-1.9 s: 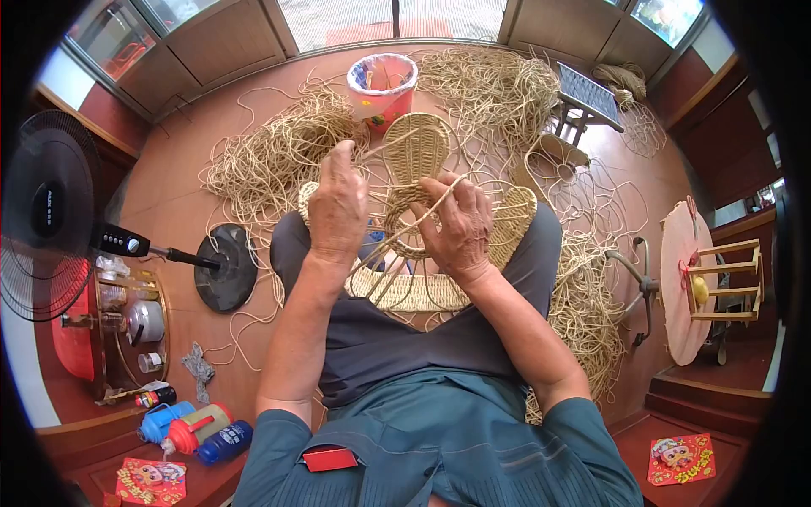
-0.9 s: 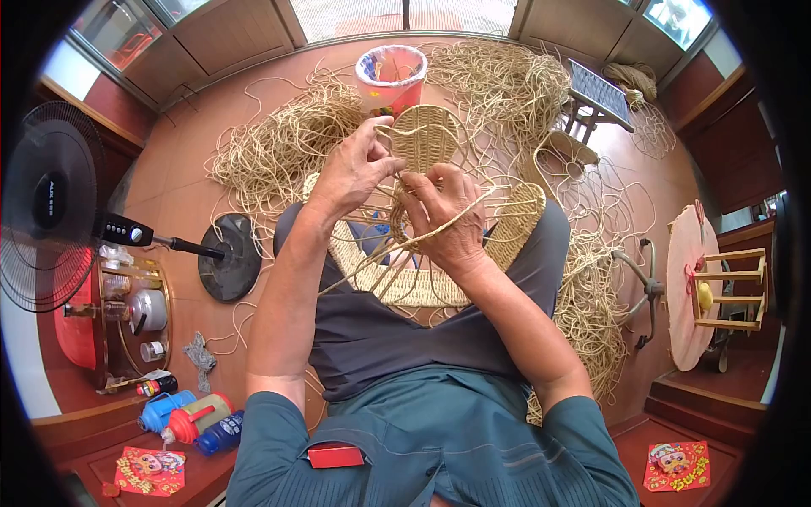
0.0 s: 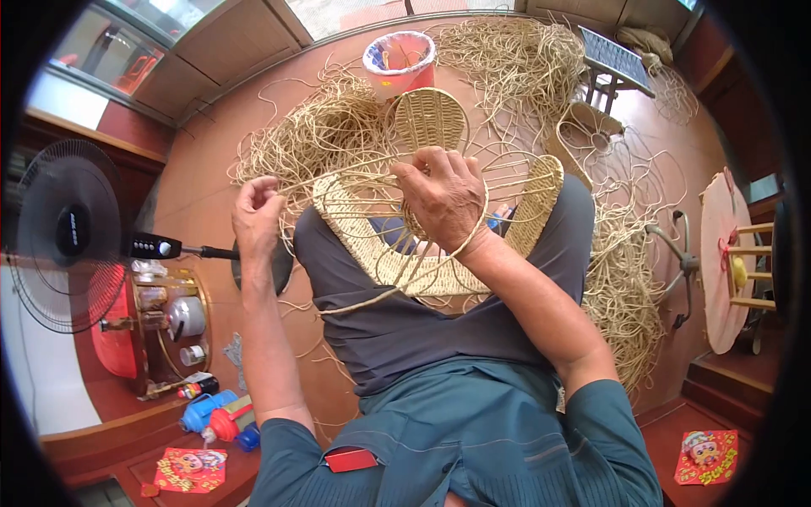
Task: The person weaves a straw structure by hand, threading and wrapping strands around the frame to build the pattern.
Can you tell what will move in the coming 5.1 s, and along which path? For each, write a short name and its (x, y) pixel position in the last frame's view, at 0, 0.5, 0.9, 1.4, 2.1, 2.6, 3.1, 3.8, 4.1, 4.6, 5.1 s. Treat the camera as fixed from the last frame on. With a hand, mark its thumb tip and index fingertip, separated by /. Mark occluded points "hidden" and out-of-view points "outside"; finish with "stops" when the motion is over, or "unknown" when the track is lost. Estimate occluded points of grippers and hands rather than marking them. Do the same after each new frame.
woven straw frame: (428, 208) (433, 203) (436, 200) (431, 199) (443, 201) (445, 200) (442, 200) (446, 197) (446, 196) (443, 197) (441, 209)
long straw weaving strand: (332, 175) (399, 154) (323, 157) (394, 155) (289, 187) (356, 202) (398, 141) (358, 200) (298, 222) (357, 204) (408, 184)
left hand: (276, 197)/(276, 181) (392, 158)/(390, 148) (241, 177)/(248, 181) (384, 159)/(384, 146) (198, 225)/(203, 227) (315, 233)/(320, 233) (396, 145)/(387, 126) (299, 206)/(299, 186) (195, 261)/(203, 256) (268, 222)/(267, 209) (363, 174)/(360, 175)
right hand: (409, 184)/(401, 173) (410, 179)/(407, 170) (410, 176)/(412, 170) (411, 178)/(404, 166) (417, 176)/(420, 172) (415, 162)/(424, 159) (414, 174)/(420, 167) (403, 173)/(412, 163) (413, 174)/(415, 164) (427, 160)/(429, 156) (453, 156)/(451, 150)

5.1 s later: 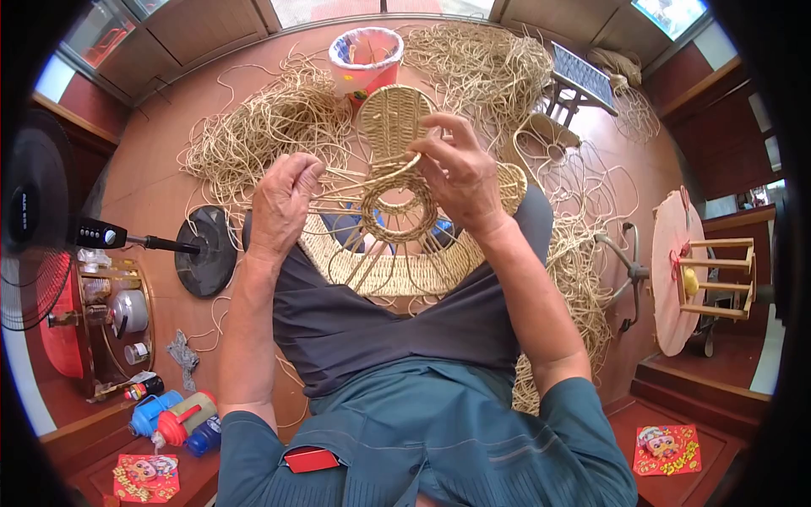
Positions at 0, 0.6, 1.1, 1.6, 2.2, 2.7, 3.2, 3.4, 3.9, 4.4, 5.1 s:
woven straw frame: (399, 208) (400, 224) (398, 223) (398, 221) (421, 218) (406, 217) stops
long straw weaving strand: (367, 180) (363, 217) (370, 196) (350, 160) (416, 168) (397, 156) (392, 180) (398, 173) (478, 136) (464, 162) (439, 183)
left hand: (321, 166)/(318, 168) (323, 189)/(319, 190) (378, 219)/(377, 208) (382, 166)/(378, 170) (411, 181)/(412, 171) (399, 187)/(401, 174) (392, 185)/(389, 169) (395, 191)/(385, 170) (411, 180)/(410, 174) (409, 170)/(405, 173) (417, 182)/(412, 168)
right hand: (417, 156)/(416, 149) (409, 188)/(408, 180) (419, 182)/(419, 173) (402, 151)/(405, 145) (428, 165)/(430, 150) (412, 167)/(413, 144) (405, 185)/(408, 174) (410, 191)/(416, 174) (561, 141)/(570, 133) (497, 181)/(506, 175) (459, 220)/(460, 205)

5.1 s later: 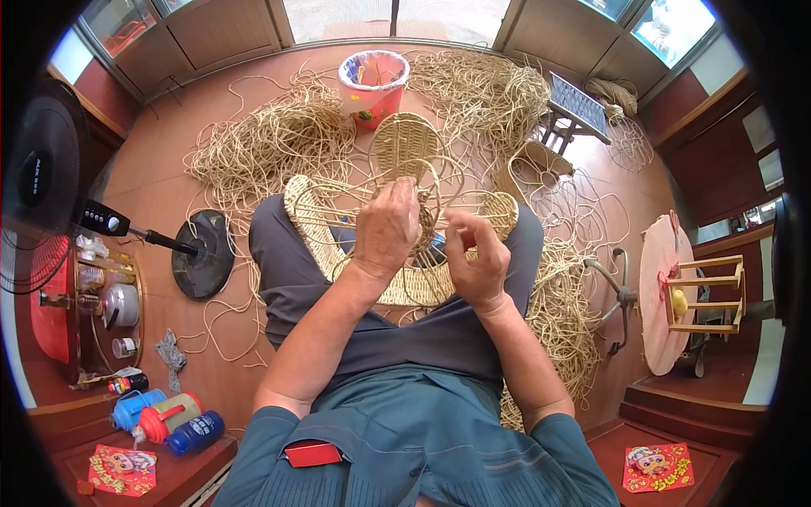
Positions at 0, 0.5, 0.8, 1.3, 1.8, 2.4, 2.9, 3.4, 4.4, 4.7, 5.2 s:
long straw weaving strand: (436, 196) (458, 178) (434, 174) (431, 178) (464, 193) (503, 202) (507, 209) (456, 192) (532, 228) (510, 181) (432, 169)
left hand: (416, 195)/(412, 182) (420, 201)/(412, 185) (419, 202)/(414, 186) (413, 196)/(412, 185) (430, 199)/(427, 188) (440, 197)/(440, 188) (437, 193)/(436, 189) (439, 195)/(439, 189) (438, 185)/(436, 172) (436, 177)/(438, 165) (407, 174)/(403, 171)
right hand: (452, 231)/(454, 216) (469, 203)/(499, 165) (428, 185)/(465, 140) (426, 181)/(454, 144) (489, 199)/(498, 174) (564, 222)/(579, 209) (568, 221)/(573, 213) (479, 201)/(480, 192) (618, 268)/(614, 270) (580, 213)/(589, 202) (443, 204)/(446, 184)

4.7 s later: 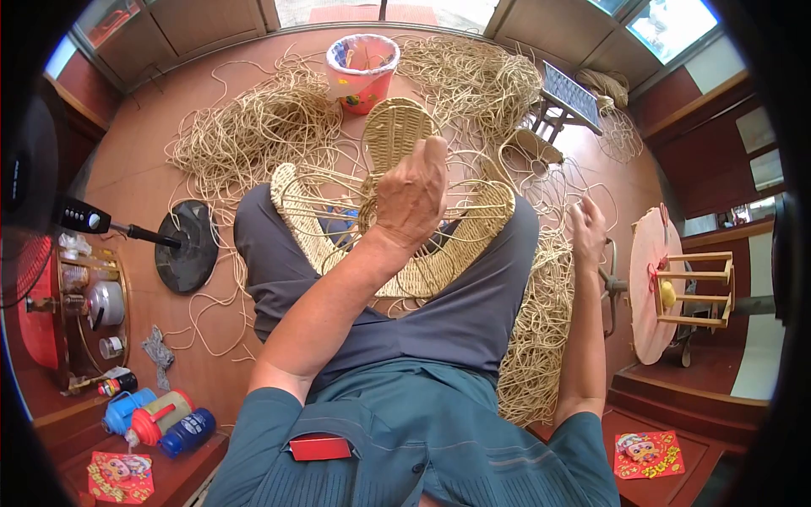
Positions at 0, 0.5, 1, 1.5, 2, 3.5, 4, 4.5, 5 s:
long straw weaving strand: (507, 171) (431, 158) (336, 193) (302, 275) (418, 260) (443, 129) (443, 135) (442, 149) (441, 155)
left hand: (434, 166)/(437, 154) (405, 163)/(400, 160) (226, 194)/(220, 177) (146, 297)/(148, 304) (391, 291)/(392, 277) (394, 95)/(394, 87) (398, 144)/(389, 110) (409, 154)/(398, 128) (404, 151)/(392, 144)
right hand: (574, 205)/(583, 193) (441, 194)/(446, 174) (423, 185)/(431, 181) (444, 179)/(448, 176) (440, 176)/(447, 174) (401, 207)/(412, 167) (399, 208)/(409, 165) (406, 206)/(411, 171) (407, 201)/(411, 168)

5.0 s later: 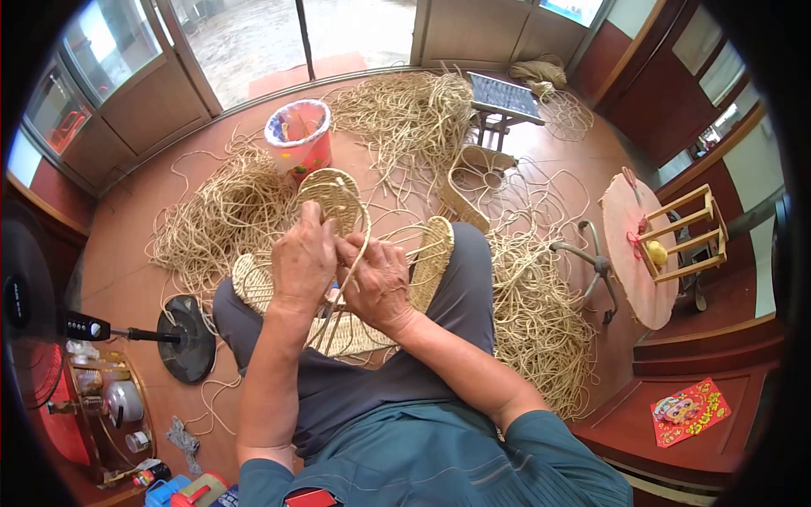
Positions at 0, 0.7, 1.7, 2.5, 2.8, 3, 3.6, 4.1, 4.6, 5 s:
long straw weaving strand: (364, 215) (290, 250) (296, 226) (233, 295) (216, 303) (210, 307) (271, 246) (279, 218) (253, 300) (209, 318)
left hand: (330, 223)/(318, 220) (251, 269)/(246, 277) (292, 235)/(283, 214) (146, 305)/(155, 295) (121, 322)/(130, 320) (115, 332)/(121, 332) (229, 306)/(237, 309) (296, 225)/(278, 199) (202, 306)/(204, 286) (102, 386)/(105, 381)
right hand: (345, 266)/(338, 238) (336, 272)/(322, 247) (324, 276)/(310, 245) (309, 267)/(300, 260) (308, 268)/(299, 265) (311, 267)/(303, 261) (313, 244)/(318, 243) (310, 258)/(313, 252) (301, 267)/(299, 263) (305, 261)/(306, 257)

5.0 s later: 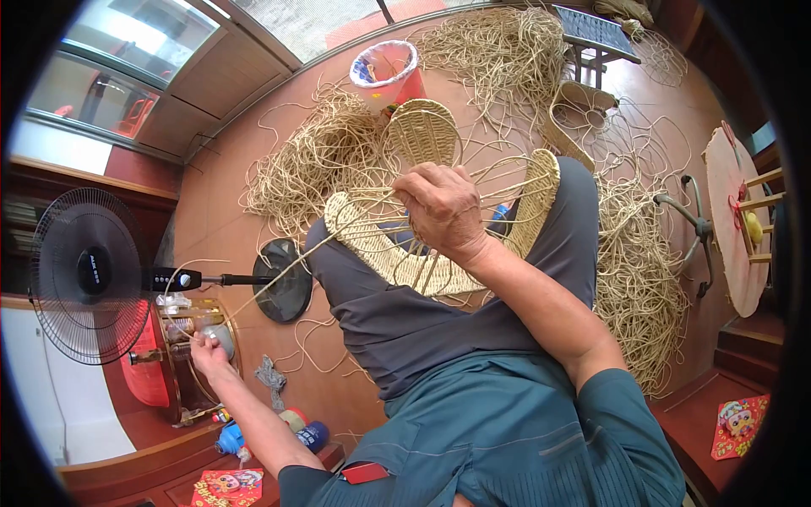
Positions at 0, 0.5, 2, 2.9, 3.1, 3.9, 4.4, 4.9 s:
long straw weaving strand: (302, 257) (379, 180) (365, 188) (425, 178) (447, 165) (468, 182) (442, 133) (437, 140)
left hand: (189, 331)/(193, 327) (404, 190)/(397, 181) (422, 186)/(419, 173) (416, 187)/(409, 172) (425, 185)/(420, 175) (439, 173)/(435, 165) (443, 181)/(439, 172) (444, 182)/(437, 170)
right hand: (401, 193)/(401, 189) (414, 170)/(419, 166) (420, 169)/(420, 154) (433, 181)/(438, 168) (474, 162)/(476, 153) (497, 199)/(496, 193) (444, 160)/(449, 137) (450, 163)/(453, 132)

